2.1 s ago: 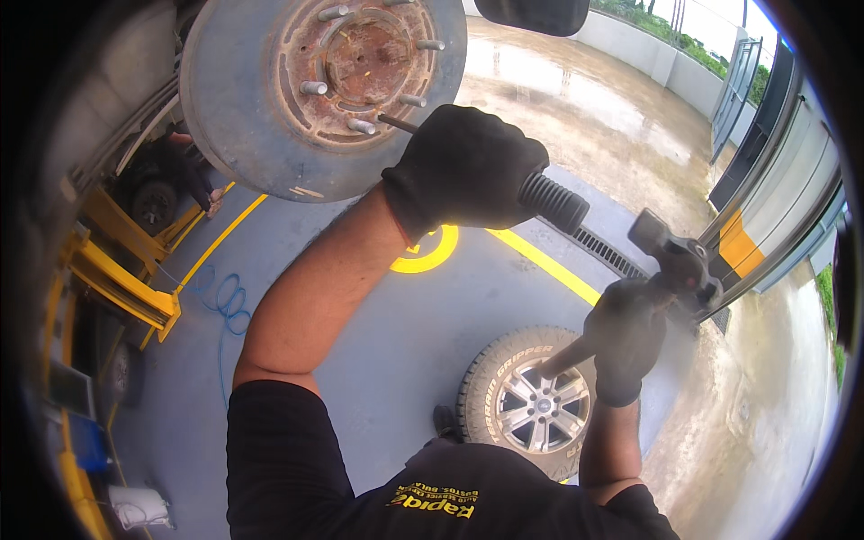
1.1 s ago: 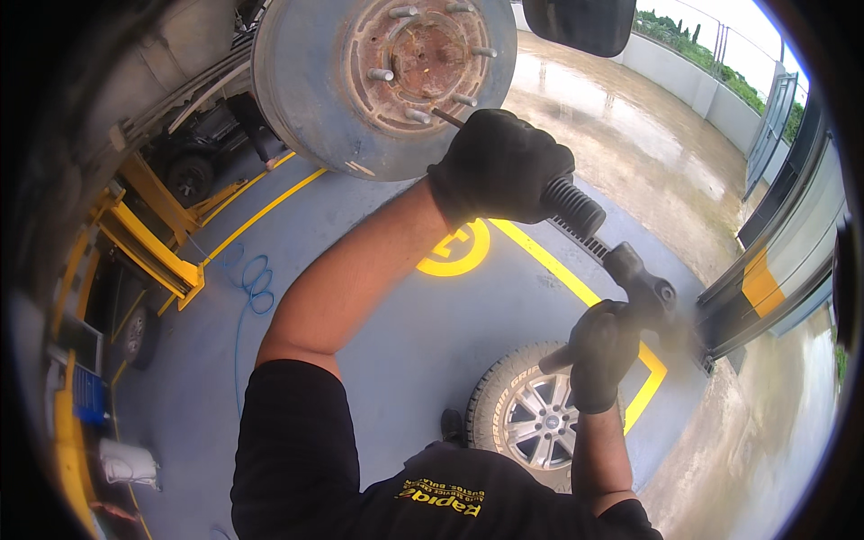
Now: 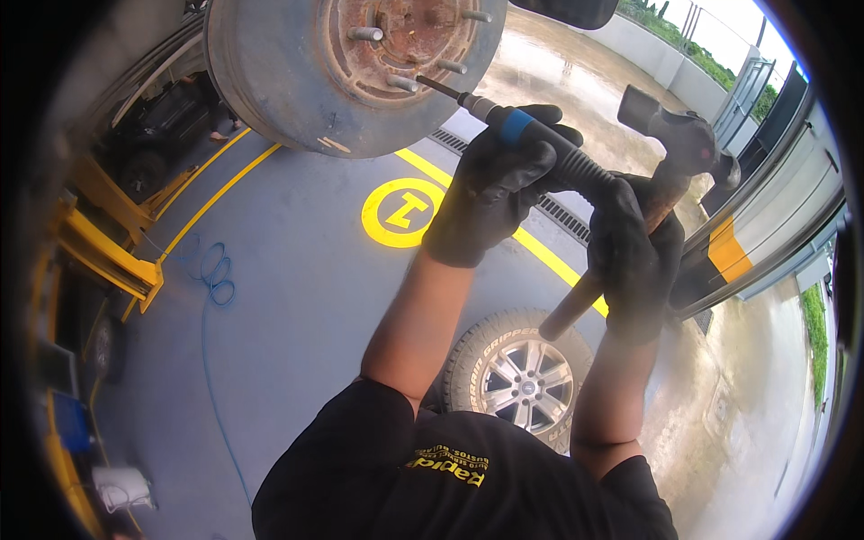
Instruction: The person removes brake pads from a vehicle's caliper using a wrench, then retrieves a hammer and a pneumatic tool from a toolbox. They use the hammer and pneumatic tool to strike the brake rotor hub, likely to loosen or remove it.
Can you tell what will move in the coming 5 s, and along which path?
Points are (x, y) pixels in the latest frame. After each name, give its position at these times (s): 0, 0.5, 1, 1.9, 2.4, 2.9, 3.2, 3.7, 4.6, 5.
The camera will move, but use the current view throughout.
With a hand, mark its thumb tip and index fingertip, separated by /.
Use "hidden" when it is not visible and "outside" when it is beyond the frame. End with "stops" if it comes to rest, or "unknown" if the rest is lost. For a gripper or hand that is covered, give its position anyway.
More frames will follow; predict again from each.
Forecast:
ball-peen hammer with wooden handle: (651, 209) (658, 214) (644, 220) (535, 140) (568, 137) (593, 164) (592, 180) (639, 217) (635, 234) (608, 245)
black impact driver with blue band: (527, 135) (537, 136) (533, 137) (464, 154) (474, 134) (518, 148) (518, 148) (527, 140) (526, 151) (521, 168)
left hand: (541, 132)/(553, 116) (549, 148)/(554, 113) (534, 130)/(550, 128) (428, 101)/(474, 109) (456, 88)/(481, 80) (454, 111)/(486, 109) (454, 110)/(494, 113) (511, 133)/(535, 114) (517, 138)/(516, 107) (410, 98)/(426, 87)
right hand: (621, 189)/(610, 178) (623, 184)/(614, 164) (599, 199)/(610, 169) (524, 188)/(550, 153) (542, 172)/(556, 154) (566, 183)/(582, 161) (572, 182)/(580, 173) (594, 206)/(599, 176) (594, 209)/(589, 183) (561, 220)/(562, 194)

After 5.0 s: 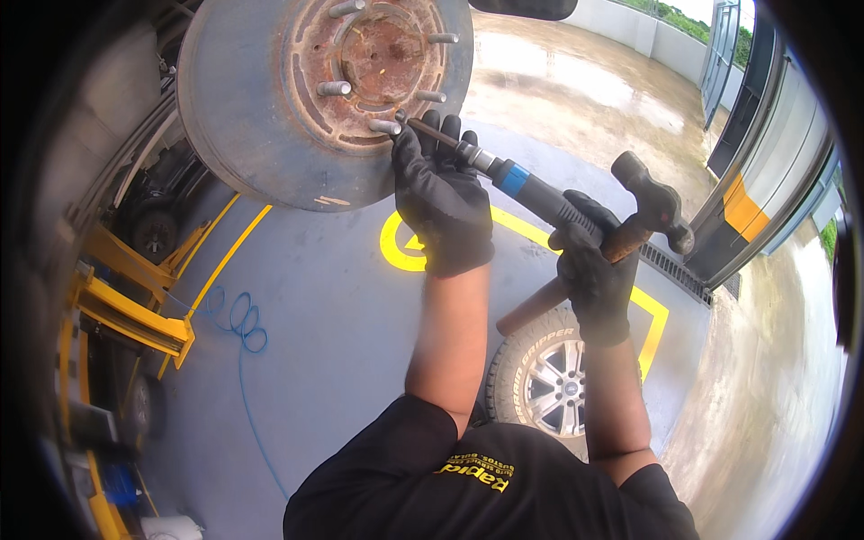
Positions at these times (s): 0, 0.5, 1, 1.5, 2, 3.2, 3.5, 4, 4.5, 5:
ball-peen hammer with wooden handle: (620, 244) (585, 278) (575, 378) (571, 401) (434, 495) (508, 478) (580, 452) (544, 335) (469, 209) (449, 203)
black impact driver with blue band: (520, 184) (519, 209) (524, 346) (506, 400) (370, 476) (421, 511) (380, 461) (129, 93) (161, 16) (159, 13)
small retaining screw: (401, 117) (412, 129) (238, 472) outside hidden hidden hidden hidden hidden hidden
left hand: (397, 136)/(411, 120) (418, 136)/(435, 132) (397, 368)/(400, 357) outside unknown
right hand: (569, 229)/(566, 201) (551, 260)/(565, 227) (562, 366)/(552, 342) (554, 384)/(549, 405) (414, 488)/(399, 466) (499, 496)/(500, 481) (569, 470)/(575, 469) (539, 371)/(523, 361) (453, 261)/(435, 250) (435, 245)/(424, 253)

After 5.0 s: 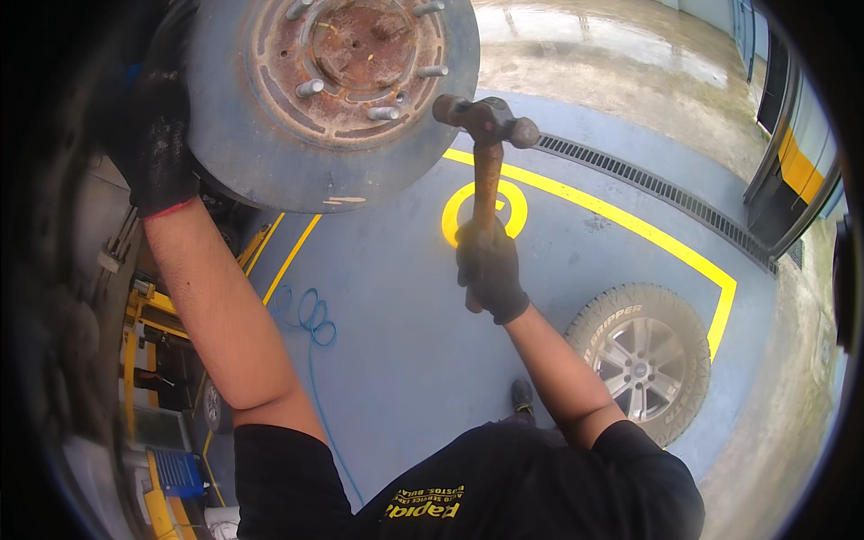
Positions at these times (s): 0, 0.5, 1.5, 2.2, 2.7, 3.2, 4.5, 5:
ball-peen hammer with wooden handle: (486, 182) (501, 197) (464, 182) (464, 178) (488, 182) (643, 244) (608, 240) (653, 237)
black impact driver with blue band: (139, 67) (136, 66) hidden (150, 42) (160, 36) (150, 33) (153, 34) (143, 53)
left hand: (153, 55)/(159, 10) outside (191, 14)/(190, 7) (177, 23)/(199, 3) (174, 30)/outside (179, 15)/(186, 2) (171, 27)/outside (167, 35)/(159, 38)
right hand: (476, 229)/(468, 237) (478, 237)/(471, 249) (443, 205)/(451, 200) (441, 208)/(445, 217) (455, 203)/(457, 214) (525, 210)/(509, 215) (535, 232)/(515, 230) (579, 253)/(547, 235)

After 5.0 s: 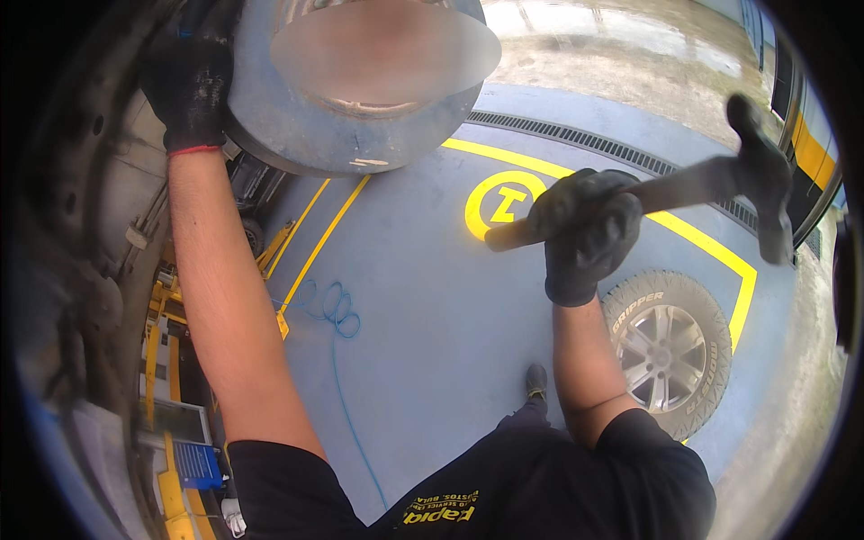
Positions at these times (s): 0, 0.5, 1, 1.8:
ball-peen hammer with wooden handle: (668, 192) (489, 151) (495, 160) (487, 163)
left hand: (210, 15)/(201, 19) outside/(232, 3) outside outside
right hand: (600, 206)/(570, 192) (482, 165)/(481, 180) (477, 176)/(478, 190) (478, 187)/(481, 203)

